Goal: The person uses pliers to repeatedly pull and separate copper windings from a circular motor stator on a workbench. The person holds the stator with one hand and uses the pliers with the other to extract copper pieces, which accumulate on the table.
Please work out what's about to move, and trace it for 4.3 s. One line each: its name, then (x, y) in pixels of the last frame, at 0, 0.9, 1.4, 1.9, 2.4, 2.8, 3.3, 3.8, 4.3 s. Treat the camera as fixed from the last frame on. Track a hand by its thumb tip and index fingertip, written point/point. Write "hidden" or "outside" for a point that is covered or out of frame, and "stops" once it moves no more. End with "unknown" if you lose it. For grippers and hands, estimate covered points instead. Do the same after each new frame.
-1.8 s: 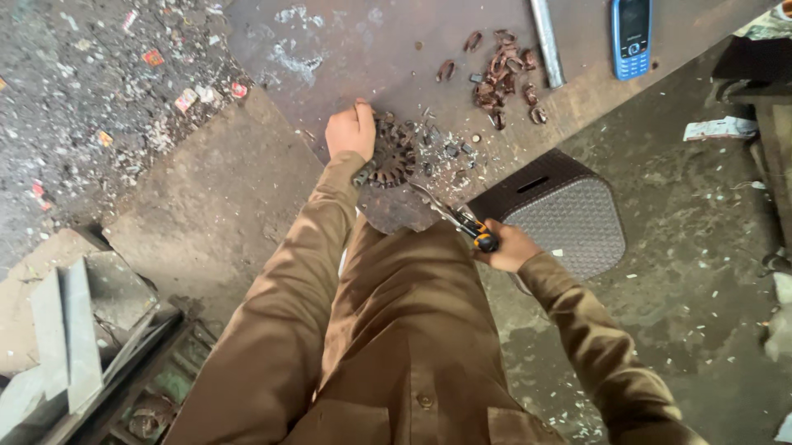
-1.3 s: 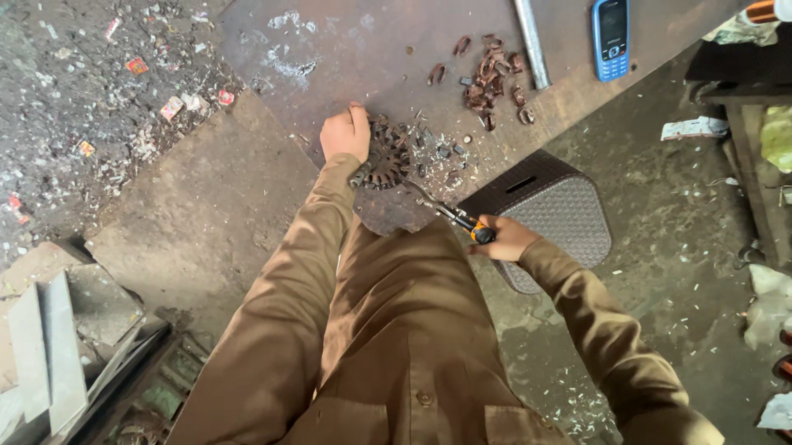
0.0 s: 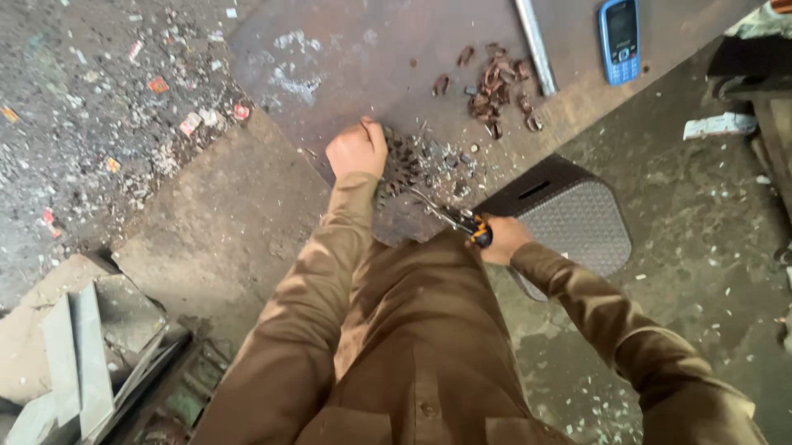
black and yellow snips: (454, 219) (473, 224) (513, 219) (502, 252) (505, 261) (524, 301) (528, 236) (511, 203) (471, 220)
dark round motor stator: (390, 163) (386, 151) (378, 179) (378, 179) (378, 179) (378, 179) (378, 179) (378, 179) (391, 123)
left hand: (366, 118)/(366, 140) (351, 112)/(356, 126) (343, 215)/(328, 191) unknown
right hand: (463, 247)/(475, 230) (487, 255)/(499, 227) (509, 263)/(540, 232) (504, 304)/(536, 268) (470, 323)/(506, 298) (487, 334)/(532, 320) (519, 279)/(562, 255) (501, 253)/(516, 241) (474, 265)/(494, 257)

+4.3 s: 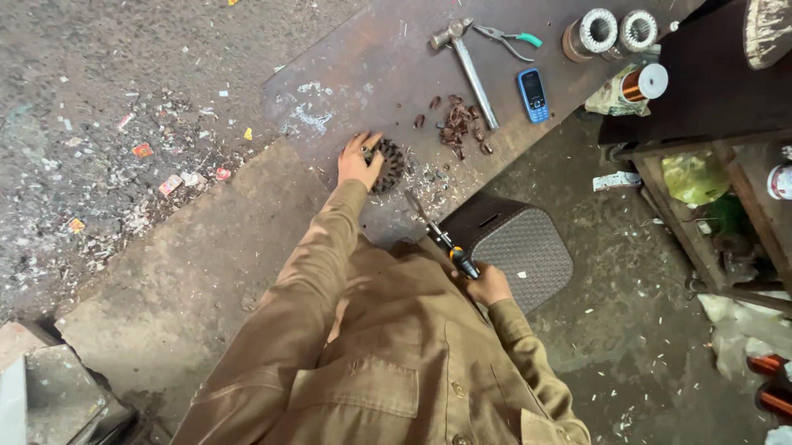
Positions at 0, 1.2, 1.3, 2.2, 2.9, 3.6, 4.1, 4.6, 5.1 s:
black and yellow snips: (444, 240) (448, 215) (449, 210) (434, 231) (425, 232) stops
left hand: (380, 153)/(380, 134) (373, 159)/(375, 142) (372, 159)/(374, 141) (375, 161)/(380, 139) (377, 165)/(379, 140) (380, 168)/(382, 140) (380, 167)/(381, 142) (364, 165)/(377, 138) (374, 139)/(369, 151)
right hand: (452, 274)/(466, 271) (470, 238)/(478, 244) (470, 234)/(479, 240) (452, 251)/(453, 254) (449, 251)/(449, 244) (450, 251)/(452, 243) (449, 249)/(453, 235) (445, 251)/(449, 234) (445, 250)/(446, 242)

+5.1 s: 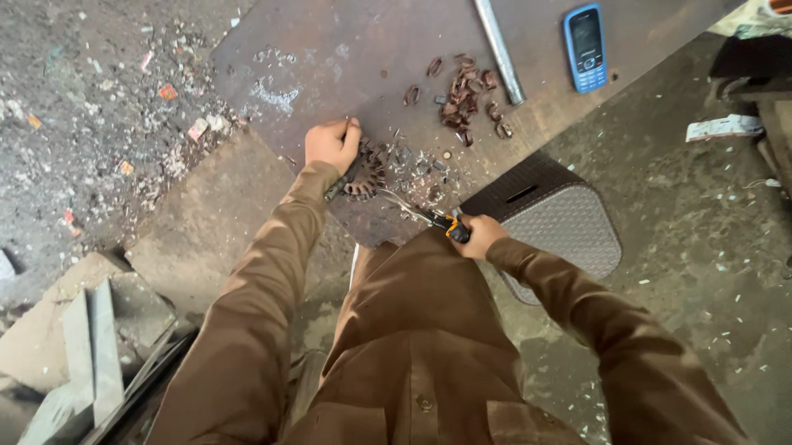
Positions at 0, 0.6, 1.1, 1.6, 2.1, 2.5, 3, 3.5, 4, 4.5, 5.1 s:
left hand: (353, 120)/(352, 132) (363, 123)/(355, 134) (367, 127)/(361, 133) (351, 118)/(348, 128) (341, 119)/(341, 136) (337, 121)/(339, 136) (348, 126)/(343, 142) (346, 125)/(342, 141) (339, 122)/(344, 134) (351, 119)/(346, 137) (343, 123)/(343, 139)
right hand: (451, 240)/(456, 227) (449, 237)/(458, 218) (443, 237)/(456, 210) (439, 230)/(450, 209) (459, 263)/(462, 242) (462, 251)/(466, 237) (458, 242)/(463, 225) (445, 244)/(453, 230) (439, 245)/(448, 231) (442, 249)/(453, 232) (443, 244)/(451, 226)

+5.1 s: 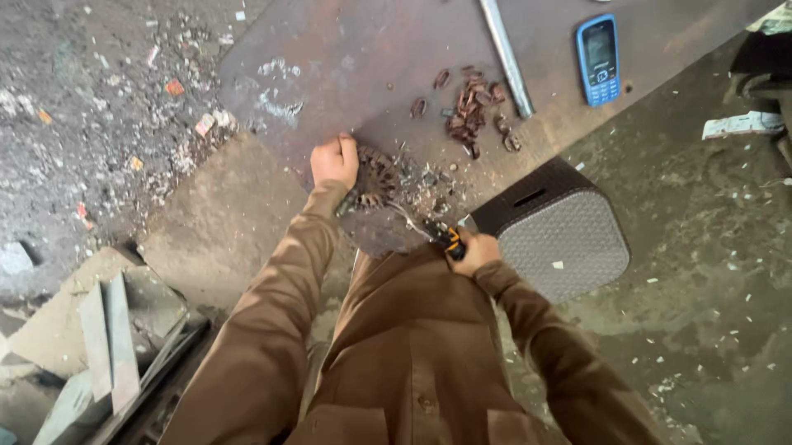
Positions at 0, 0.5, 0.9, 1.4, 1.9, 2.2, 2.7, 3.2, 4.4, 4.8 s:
black and yellow snips: (434, 230) (437, 231) (436, 237) (436, 236) (436, 233) (436, 235) (438, 233) (432, 234) (435, 252) (437, 249)
right hand: (447, 252)/(456, 234) (448, 267)/(459, 254) (448, 261)/(460, 250) (446, 256)/(458, 246) (446, 267)/(459, 248) (444, 252)/(453, 238) (450, 267)/(461, 249) (445, 254)/(459, 228) (451, 284)/(458, 253) (448, 289)/(452, 265)

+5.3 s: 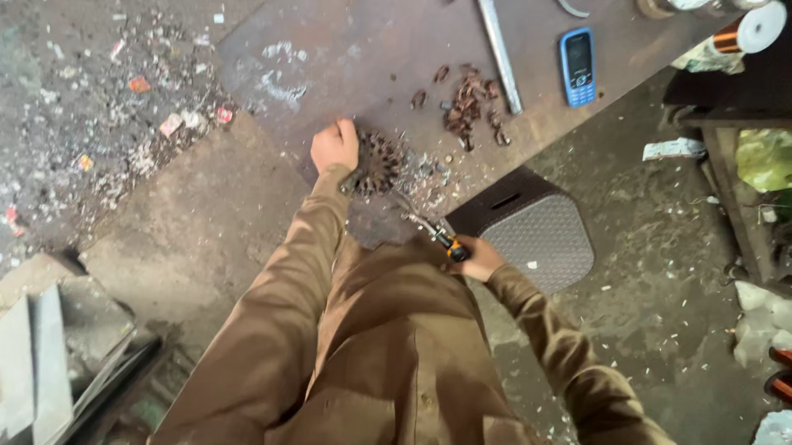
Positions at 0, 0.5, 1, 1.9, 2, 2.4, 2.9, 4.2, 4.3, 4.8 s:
left hand: (343, 116)/(344, 130) (345, 119)/(348, 135) (344, 121)/(346, 137) (342, 119)/(342, 138) (344, 117)/(343, 130) (347, 122)/(348, 139) (352, 114)/(352, 130) (358, 117)/(361, 129) stops
right hand: (442, 268)/(448, 242) (449, 279)/(451, 251) (445, 265)/(452, 255) (431, 251)/(445, 242) (435, 255)/(447, 244) (428, 248)/(446, 242) (435, 254)/(450, 239) (431, 250)/(444, 237) (427, 254)/(445, 237) (422, 253)/(437, 247)

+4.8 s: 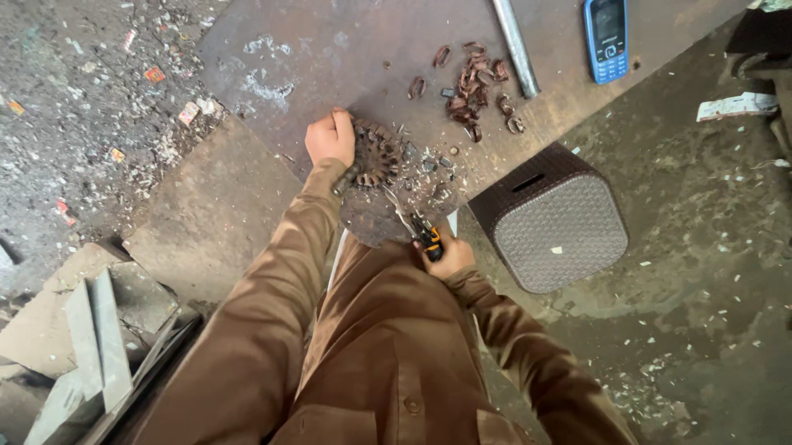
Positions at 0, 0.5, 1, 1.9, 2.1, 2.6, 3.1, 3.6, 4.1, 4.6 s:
black and yellow snips: (420, 227) (419, 228) (435, 223) (488, 252) (520, 437) outside outside (447, 397) (448, 182) (438, 200)
dark round motor stator: (371, 155) (367, 155) (370, 144) (352, 252) (352, 252) (352, 252) (352, 252) (352, 252) (321, 163) (346, 132)
left hand: (339, 107)/(346, 116) (339, 109)/(345, 117) (340, 95)/(343, 110) (471, 283)/(500, 224) outside/(550, 366) outside outside outside/(496, 437) (335, 161)/(285, 125) (334, 100)/(330, 89)
right hand: (414, 246)/(430, 238) (418, 241)/(436, 225) (449, 263)/(447, 232) (540, 409)/(441, 370) outside outside outside outside/(403, 440) (458, 231)/(474, 208) (459, 241)/(472, 214)

